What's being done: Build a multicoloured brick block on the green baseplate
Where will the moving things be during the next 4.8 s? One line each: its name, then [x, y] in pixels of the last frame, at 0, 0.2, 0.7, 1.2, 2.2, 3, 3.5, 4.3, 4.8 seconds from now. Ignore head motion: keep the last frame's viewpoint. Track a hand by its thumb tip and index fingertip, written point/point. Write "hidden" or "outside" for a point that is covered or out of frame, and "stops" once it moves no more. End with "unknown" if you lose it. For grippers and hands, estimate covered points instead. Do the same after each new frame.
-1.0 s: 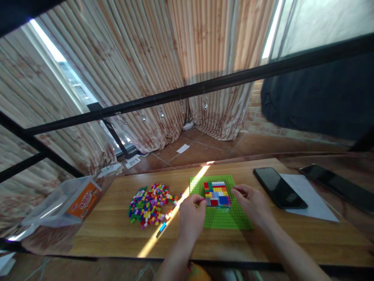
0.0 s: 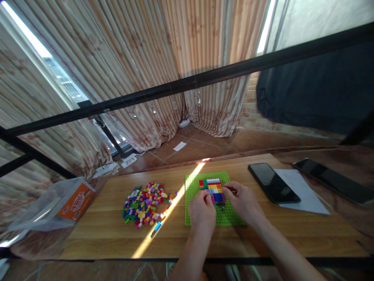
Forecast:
long magenta brick: [212, 197] [213, 199] [220, 213] [223, 215] [174, 230] stops
light blue brick: [157, 229] [157, 229] [157, 229] [157, 229] [157, 228] [208, 194] stops
left hand: [209, 196]/[213, 197] [210, 198]/[214, 196] [211, 205]/[214, 196] [217, 216]/[223, 219] [153, 232]/[158, 227] [208, 202]/[210, 198] [212, 205]/[214, 201] [190, 211]/[191, 206] [173, 232]/[176, 232]
right hand: [224, 188]/[222, 190] [223, 189]/[221, 191] [224, 190]/[221, 191] [226, 189]/[222, 191] [223, 191]/[222, 192] [225, 188]/[222, 191] [225, 190]/[221, 192] [215, 192]/[219, 187] [214, 192]/[218, 188]

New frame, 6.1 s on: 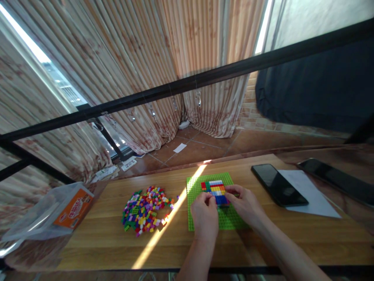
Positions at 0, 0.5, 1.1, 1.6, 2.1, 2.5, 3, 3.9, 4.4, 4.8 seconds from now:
long magenta brick: [214, 199] [215, 200] [213, 201] [216, 207] stops
left hand: [212, 197]/[216, 198] [213, 202]/[217, 200] [212, 203]/[217, 204] [190, 201]/[191, 196] [168, 197]/[172, 194] [142, 202]/[146, 201] [125, 206]/[129, 204] [114, 205]/[127, 197] unknown
right hand: [226, 193]/[223, 190] [224, 192]/[223, 190] [217, 194]/[223, 191] [232, 181]/[231, 182] [222, 182]/[225, 177] [207, 193]/[209, 186] [189, 202]/[190, 190] [145, 207]/[150, 195] [139, 213]/[137, 209] [140, 210]/[137, 208]

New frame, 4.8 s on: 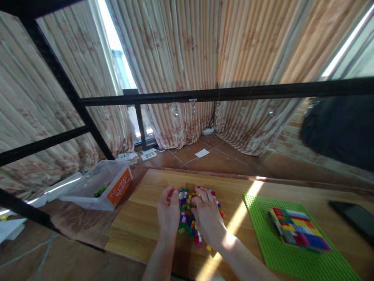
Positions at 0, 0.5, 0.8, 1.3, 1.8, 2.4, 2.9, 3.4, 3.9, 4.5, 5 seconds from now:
lime green brick: hidden [261, 240] [282, 237] [288, 230] [292, 231] [295, 232] [296, 233] hidden hidden [298, 236] [298, 236]
left hand: [177, 191]/[176, 188] [261, 241]/[273, 239] [278, 237]/[281, 234] [288, 230]/[279, 217] [287, 226]/[282, 219] [291, 238]/[298, 237] [291, 240]/[298, 238] [294, 242]/[301, 241] [264, 218]/[266, 215] [222, 192]/[221, 190] [196, 186]/[196, 184]
right hand: [196, 209]/[191, 205] [265, 236]/[256, 241] [307, 235]/[295, 231] [317, 237]/[304, 225] [303, 239]/[302, 242] [308, 236]/[313, 241] [304, 223]/[309, 214] [295, 224]/[303, 213] [293, 225]/[302, 214] [335, 219]/[324, 209] [227, 254]/[223, 249]

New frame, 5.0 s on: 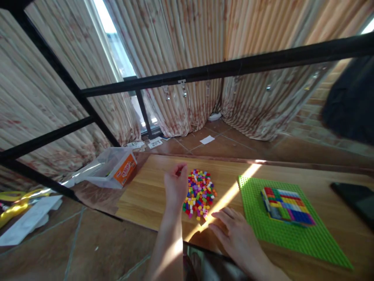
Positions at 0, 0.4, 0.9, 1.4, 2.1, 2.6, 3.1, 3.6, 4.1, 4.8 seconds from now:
lilac brick: hidden hidden hidden hidden hidden [230, 188] [274, 204] [272, 204] [275, 207] [276, 206]
left hand: [186, 168]/[188, 166] [165, 167]/[167, 165] [190, 188]/[196, 188] [194, 187]/[196, 187] [192, 186]/[194, 189] [229, 189]/[227, 191] [272, 206]/[273, 204] [271, 205]/[267, 199] [272, 204]/[270, 202] [271, 203]/[270, 202]
right hand: [212, 224]/[211, 220] [208, 216]/[209, 219] [217, 209]/[214, 207] [223, 209]/[219, 210] [232, 209]/[227, 210] [271, 196]/[261, 196] [313, 195]/[306, 195] [306, 196]/[296, 196] [282, 204]/[287, 191] [282, 203]/[287, 191]

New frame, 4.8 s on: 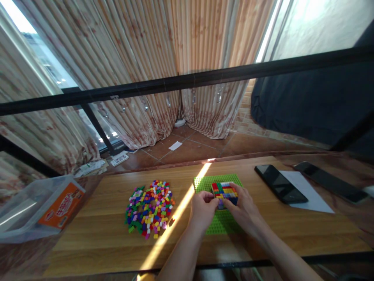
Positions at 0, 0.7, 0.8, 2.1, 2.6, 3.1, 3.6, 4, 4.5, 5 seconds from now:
small yellow brick: hidden hidden hidden [165, 200] [178, 200] [219, 201] [217, 204] [220, 204] stops
left hand: [217, 199]/[216, 199] [150, 179]/[151, 182] [147, 180]/[149, 182] [133, 184]/[137, 186] [161, 189]/[164, 187] [207, 207]/[211, 206] [213, 208]/[218, 211] [215, 206]/[220, 211] [217, 202]/[220, 210] [217, 202]/[219, 209]
right hand: [225, 196]/[228, 184] [185, 221]/[180, 226] [182, 222]/[177, 225] [164, 200]/[166, 200] [178, 200]/[178, 197] [221, 202]/[217, 204] [218, 205]/[216, 211] [226, 202]/[222, 203] [226, 200]/[224, 198] [224, 201]/[224, 199]

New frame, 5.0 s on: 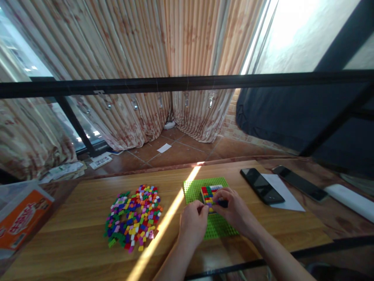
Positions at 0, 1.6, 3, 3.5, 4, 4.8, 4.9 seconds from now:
blue and purple brick piece: hidden hidden hidden hidden hidden [144, 199] [158, 198]
left hand: [207, 206]/[208, 213] [206, 206]/[205, 190] [120, 217]/[127, 211] [132, 214]/[132, 205] [132, 212]/[134, 206] [147, 204]/[150, 197] [160, 203]/[161, 195]
right hand: [214, 205]/[214, 203] [215, 193]/[213, 189] [201, 204]/[192, 195] unknown

